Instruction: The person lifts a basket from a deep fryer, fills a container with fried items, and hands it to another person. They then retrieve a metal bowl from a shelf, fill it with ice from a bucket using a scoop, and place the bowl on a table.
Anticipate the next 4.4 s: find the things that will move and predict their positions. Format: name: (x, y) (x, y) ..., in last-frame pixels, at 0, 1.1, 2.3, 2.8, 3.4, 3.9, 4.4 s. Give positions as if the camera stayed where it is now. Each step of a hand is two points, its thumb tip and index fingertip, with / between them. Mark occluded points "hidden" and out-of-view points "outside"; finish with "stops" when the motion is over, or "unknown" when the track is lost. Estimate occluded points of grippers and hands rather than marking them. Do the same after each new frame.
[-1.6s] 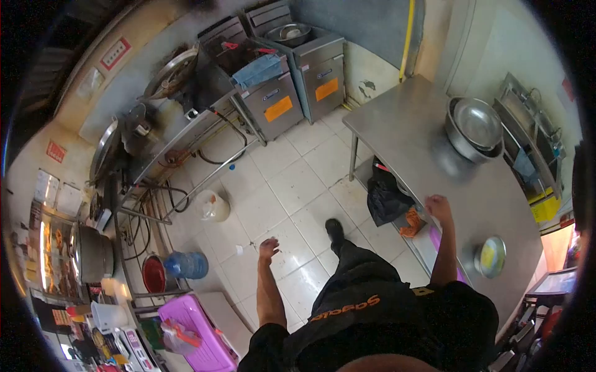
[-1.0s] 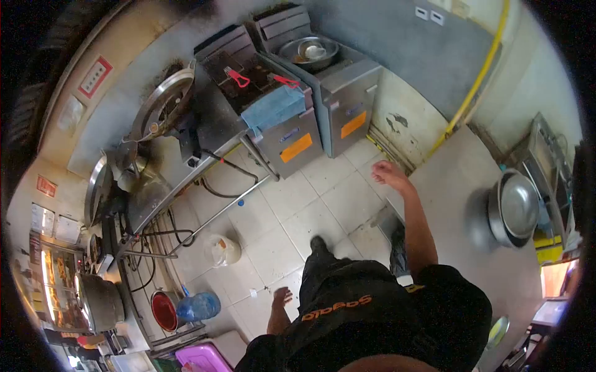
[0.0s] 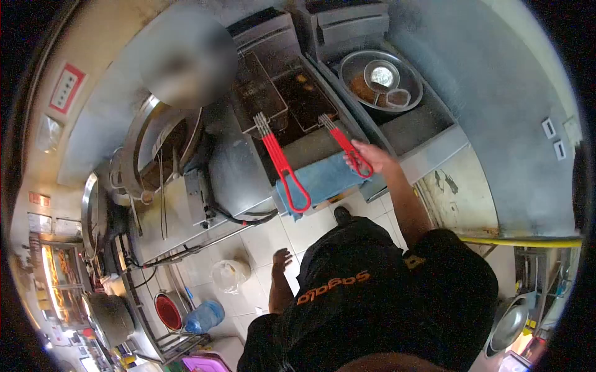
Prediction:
wire fryer basket with red handle: (309, 104) (300, 76) (300, 85) (300, 85) hidden hidden hidden
left hand: (284, 248)/(286, 247) (286, 245)/(289, 244) (284, 278)/(285, 272) (335, 351)/(336, 347) outside outside outside
right hand: (352, 141)/(345, 153) (344, 160)/(338, 141) (300, 234)/(290, 251) (290, 334)/(292, 333) outside unknown

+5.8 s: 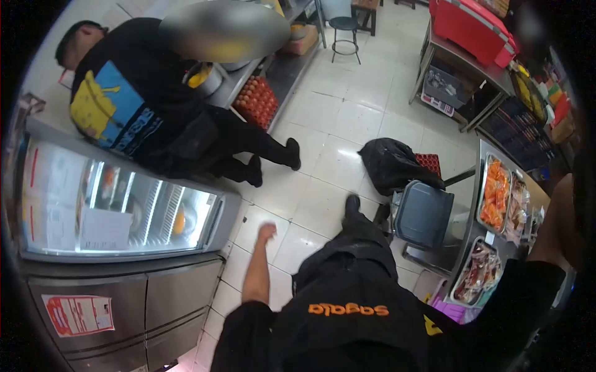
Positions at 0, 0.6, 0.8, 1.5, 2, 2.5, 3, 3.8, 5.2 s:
white and orange paper food box: hidden hidden hidden hidden (559, 90) (559, 90) (559, 90) (558, 88) (539, 77)
left hand: (275, 228)/(276, 228) (317, 141)/(317, 144) (319, 130)/(321, 133) (391, 38)/(391, 41) (464, 80)/(463, 82) (523, 107)/(521, 110) (556, 99)/(556, 99) unknown
right hand: (431, 184)/(430, 179) (435, 93)/(435, 94) (450, 68)/(452, 70) unknown

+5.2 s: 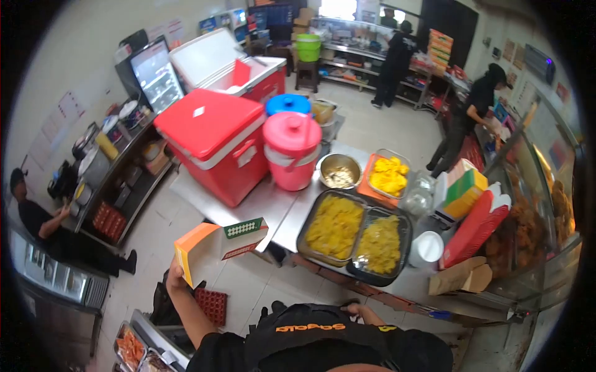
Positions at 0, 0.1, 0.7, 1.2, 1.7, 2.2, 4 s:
white and orange paper food box: (214, 247) (185, 259) (153, 259) (123, 221) (105, 220) (84, 240) hidden
left hand: (181, 266)/(193, 239) (159, 273)/(169, 261) (135, 267)/(143, 258) (108, 225)/(112, 224) (93, 219)/(95, 219) (76, 239)/(76, 244) unknown
right hand: (340, 309)/(343, 313) (314, 302)/(318, 303) (154, 248)/(157, 244) (119, 207)/(120, 208) (98, 210)/(98, 213) (76, 236)/(77, 238) outside

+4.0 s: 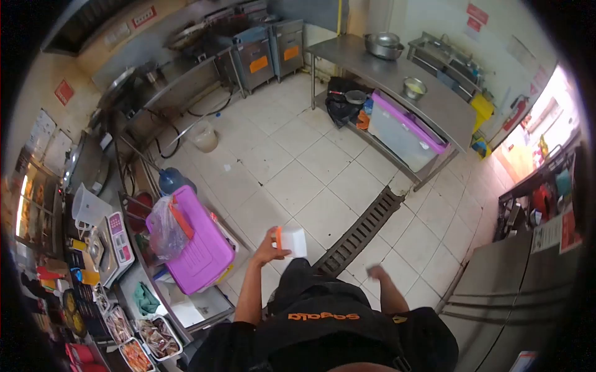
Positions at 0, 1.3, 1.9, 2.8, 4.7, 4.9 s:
white and orange paper food box: (292, 243) (275, 48) (257, 24) (258, 19) (269, 11) (267, 11)
left hand: (290, 253)/(277, 229) (275, 48)/(268, 48) (256, 24)/(250, 25) (255, 19)/(251, 20) (270, 10)/(270, 9) (265, 10)/(264, 10)
right hand: (367, 272)/(366, 272) (304, 61)/(303, 62) (274, 31)/(273, 32) (265, 14)/(266, 16) (266, 8)/(265, 9) (268, 4)/(267, 6)

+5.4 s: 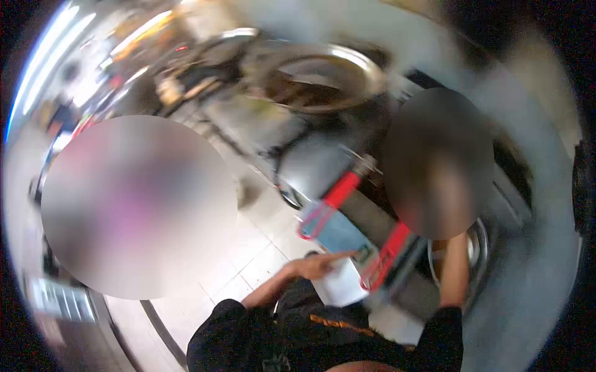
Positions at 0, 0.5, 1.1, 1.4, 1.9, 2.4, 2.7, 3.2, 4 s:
white and orange paper food box: (340, 281) (301, 266) (305, 257) (307, 259) (304, 260) (305, 262) (307, 264) (347, 254) (395, 282)
three golden fried nuggets: hidden hidden (416, 186) hidden hidden hidden hidden (436, 181) (411, 285)
left hand: (330, 270)/(351, 252) (289, 265)/(296, 239) (294, 257)/(303, 228) (295, 259)/(304, 231) (293, 261)/(300, 232) (293, 262)/(303, 234) (296, 263)/(306, 236) (329, 253)/(335, 226) (383, 279)/(393, 253)
right hand: (440, 171)/(444, 166) (420, 180)/(422, 178) (412, 185)/(412, 185) (410, 190)/(410, 189) (413, 197)/(413, 193) (404, 195)/(404, 190) (411, 196)/(409, 190) (433, 181)/(430, 172) (407, 286)/(414, 271)

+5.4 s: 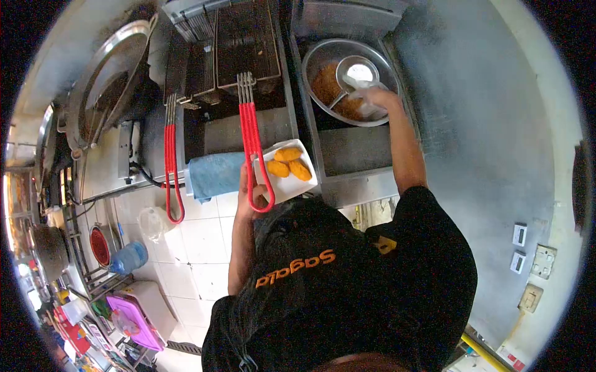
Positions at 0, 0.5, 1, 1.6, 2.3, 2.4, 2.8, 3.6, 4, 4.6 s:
white and orange paper food box: (286, 171) (287, 170) (289, 167) (283, 168) (255, 206) (248, 217) (188, 275) (177, 371) outside outside
three golden fried nuggets: (289, 164) (289, 163) (291, 161) (287, 162) (260, 197) (251, 210) (186, 271) (174, 370) outside outside
left hand: (265, 189)/(255, 155) (265, 190)/(253, 155) (268, 186)/(253, 153) (264, 189)/(251, 156) (242, 220)/(222, 188) (234, 232)/(214, 202) (192, 291)/(169, 275) outside outside outside
right hand: (357, 100)/(351, 96) (359, 94)/(357, 95) (358, 100)/(354, 100) (353, 122)/(354, 115) (231, 204)/(200, 188) (207, 228)/(175, 218) (151, 351)/(126, 339) (162, 289)/(170, 283) (158, 309)/(158, 306) (168, 355)/(169, 354)

